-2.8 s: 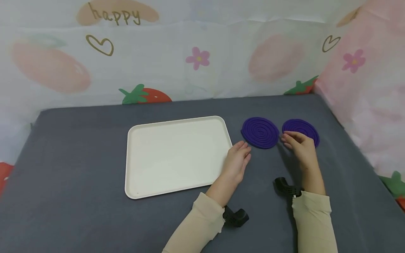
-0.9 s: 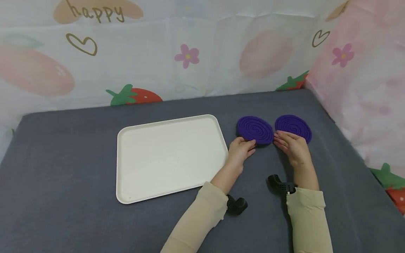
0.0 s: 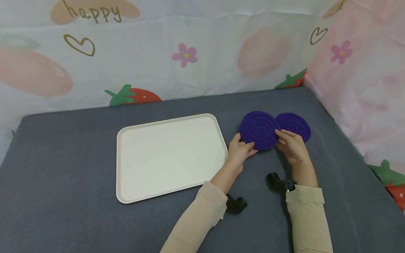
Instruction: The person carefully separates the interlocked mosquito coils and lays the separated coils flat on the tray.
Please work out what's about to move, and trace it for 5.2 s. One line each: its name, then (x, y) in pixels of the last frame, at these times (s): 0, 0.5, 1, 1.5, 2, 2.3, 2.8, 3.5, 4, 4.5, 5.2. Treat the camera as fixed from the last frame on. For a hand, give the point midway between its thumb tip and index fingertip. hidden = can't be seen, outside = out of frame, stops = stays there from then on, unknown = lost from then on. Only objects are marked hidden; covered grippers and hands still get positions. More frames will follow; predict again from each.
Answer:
purple interlocked mosquito coils: (259, 130) (264, 139) (250, 137) (235, 137) (216, 138) (207, 139) (194, 141) (173, 144) (166, 145) (169, 134) (173, 140)
left hand: (247, 138) (248, 142) (237, 141) (221, 141) (204, 142) (194, 143) (181, 146) (160, 148) (155, 149) (157, 139) (161, 141)
right hand: (268, 129) (272, 128) (258, 128) (245, 129) (227, 130) (218, 130) (206, 133) (184, 134) (179, 135) (178, 135) (174, 139)

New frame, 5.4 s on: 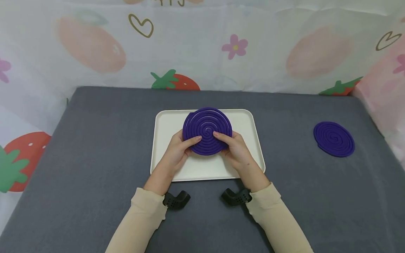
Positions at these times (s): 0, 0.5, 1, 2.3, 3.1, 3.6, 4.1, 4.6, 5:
right hand: (211, 131) (211, 132) (210, 134) (214, 132) (215, 130) (214, 131) (223, 128) (223, 127) (220, 130)

